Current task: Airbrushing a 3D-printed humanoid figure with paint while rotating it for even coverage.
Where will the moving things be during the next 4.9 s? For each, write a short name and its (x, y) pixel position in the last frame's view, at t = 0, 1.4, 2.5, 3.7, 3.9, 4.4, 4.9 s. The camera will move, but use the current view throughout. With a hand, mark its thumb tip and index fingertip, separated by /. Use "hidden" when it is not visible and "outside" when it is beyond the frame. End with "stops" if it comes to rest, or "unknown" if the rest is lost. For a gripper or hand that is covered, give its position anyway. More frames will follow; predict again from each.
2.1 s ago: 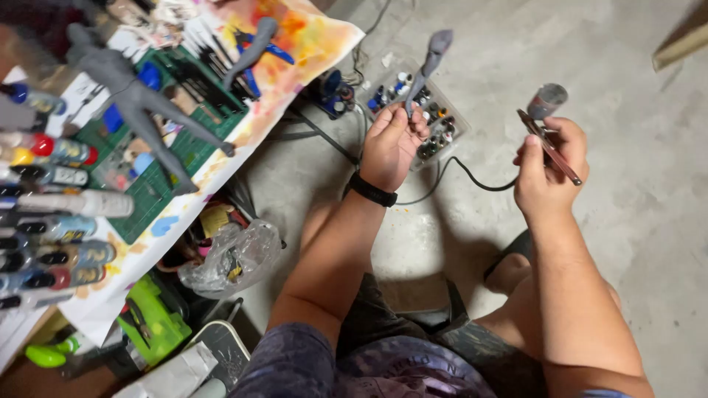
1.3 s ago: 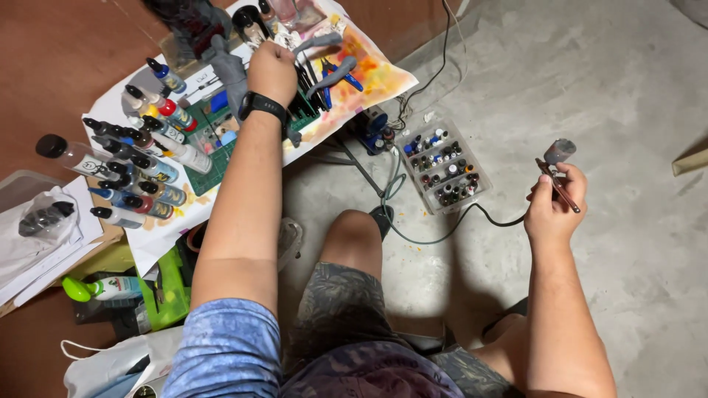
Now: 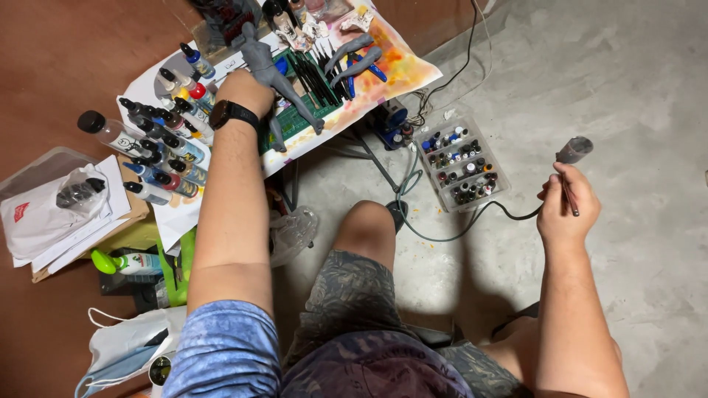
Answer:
gray humanoid figure: (267, 73) (497, 152) (518, 154) (521, 155) (526, 153) stops
red airbrush with paint cup: (566, 184) (658, 200) (631, 184) (625, 181) (620, 188) (581, 185) (575, 185)
left hand: (266, 91)/(256, 88) (484, 174)/(485, 149) (487, 137)/(518, 160) (501, 172)/(509, 164) (502, 168)/(509, 163) (507, 167)/(516, 160) (508, 167)/(515, 159)
right hand: (558, 177)/(555, 166) (647, 193)/(648, 181) (625, 180)/(640, 172) (618, 182)/(629, 169) (615, 185)/(630, 178) (574, 183)/(583, 176) (569, 182)/(582, 181)

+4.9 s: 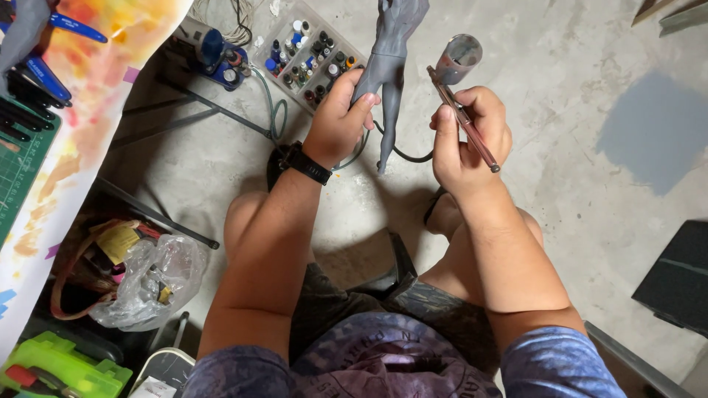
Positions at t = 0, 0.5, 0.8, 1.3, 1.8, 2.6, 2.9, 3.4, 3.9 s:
red airbrush with paint cup: (457, 109) (453, 107) (457, 104) (466, 100) (458, 103) (458, 102) (466, 98) (463, 98) (469, 96)
left hand: (369, 97)/(373, 79) (369, 98)/(375, 80) (369, 99)/(374, 79) (370, 100)/(379, 82) (370, 100)/(379, 82) (369, 99)/(382, 92) (369, 99)/(383, 92) (370, 101)/(383, 99) (370, 100)/(382, 99)
right hand: (449, 109)/(462, 100) (444, 107)/(459, 99) (450, 104)/(464, 96) (457, 101)/(473, 92) (451, 103)/(464, 93) (450, 102)/(463, 93) (456, 98)/(471, 90) (454, 101)/(469, 90) (460, 96)/(476, 88)

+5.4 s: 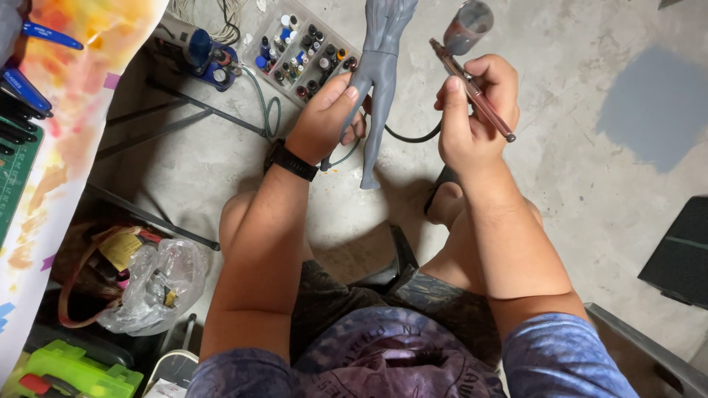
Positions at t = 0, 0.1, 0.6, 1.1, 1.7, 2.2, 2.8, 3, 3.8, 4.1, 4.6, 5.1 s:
gray humanoid figure: (379, 56) (382, 58) (383, 61) (380, 59) (381, 61) (380, 70) (375, 71) (375, 70) (373, 67) (372, 70) (371, 71) (368, 75)
red airbrush with paint cup: (466, 81) (470, 78) (474, 78) (457, 83) (442, 90) (426, 93) (422, 93) (419, 93) (416, 97) (413, 100) (414, 96) (416, 93)
left hand: (354, 90)/(369, 83) (355, 93)/(370, 85) (358, 95)/(369, 91) (357, 95)/(367, 93) (358, 97)/(367, 92) (367, 102)/(369, 108) (365, 101)/(364, 109) (365, 100)/(365, 107) (366, 99)/(361, 108) (367, 98)/(362, 107) (368, 100)/(361, 106) (370, 103)/(355, 103)
right hand: (458, 81)/(470, 71) (462, 80)/(477, 71) (464, 78)/(479, 69) (448, 84)/(462, 75) (432, 89)/(443, 83) (416, 88)/(427, 80) (413, 90)/(422, 82) (411, 92)/(420, 85) (410, 96)/(417, 90) (405, 98)/(413, 92) (406, 95)/(417, 86) (408, 93)/(418, 85)

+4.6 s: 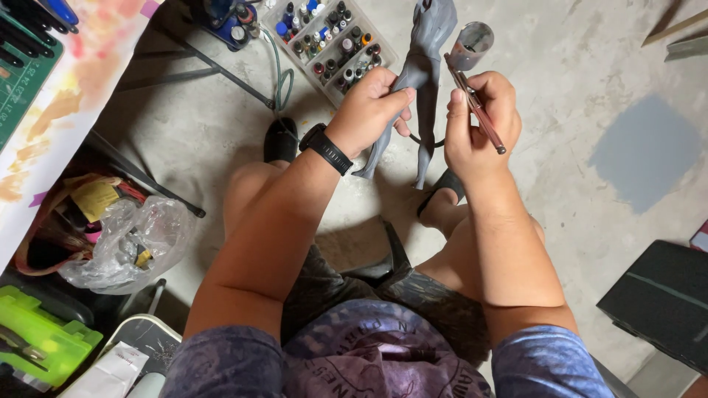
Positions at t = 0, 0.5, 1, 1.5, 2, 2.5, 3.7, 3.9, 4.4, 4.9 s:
red airbrush with paint cup: (469, 95) (471, 93) (480, 88) (499, 80) (476, 94) (487, 89) (535, 93) (539, 94) (523, 97) (509, 96)
left hand: (411, 90)/(401, 95) (412, 94)/(395, 90) (412, 96)/(397, 94) (413, 99)/(401, 96) (404, 89)/(399, 89) (406, 94)/(400, 94) (388, 79)/(389, 54) (387, 81)/(394, 59) stops
right hand: (461, 92)/(474, 86) (463, 90)/(475, 84) (471, 86)/(486, 78) (491, 76)/(506, 70) (467, 91)/(480, 85) (478, 85)/(493, 79) (527, 92)/(542, 76) (532, 91)/(545, 83) (514, 94)/(530, 88) (501, 92)/(515, 85)

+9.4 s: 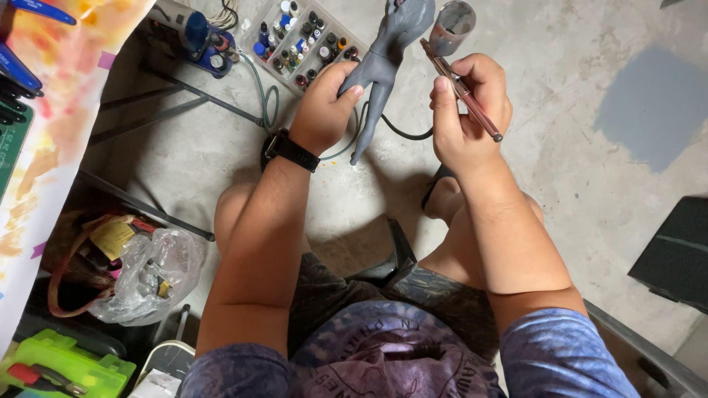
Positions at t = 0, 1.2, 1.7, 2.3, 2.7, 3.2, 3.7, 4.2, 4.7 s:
red airbrush with paint cup: (455, 82) (474, 73) (473, 77) (475, 76) (482, 74) (482, 74) (476, 76) (476, 77) (471, 81)
right hand: (445, 80)/(458, 72) (464, 70)/(480, 60) (463, 75)/(476, 67) (464, 74)/(479, 65) (471, 72)/(488, 62) (472, 70)/(488, 63) (466, 74)/(481, 66) (466, 75)/(478, 68) (461, 78)/(473, 73)

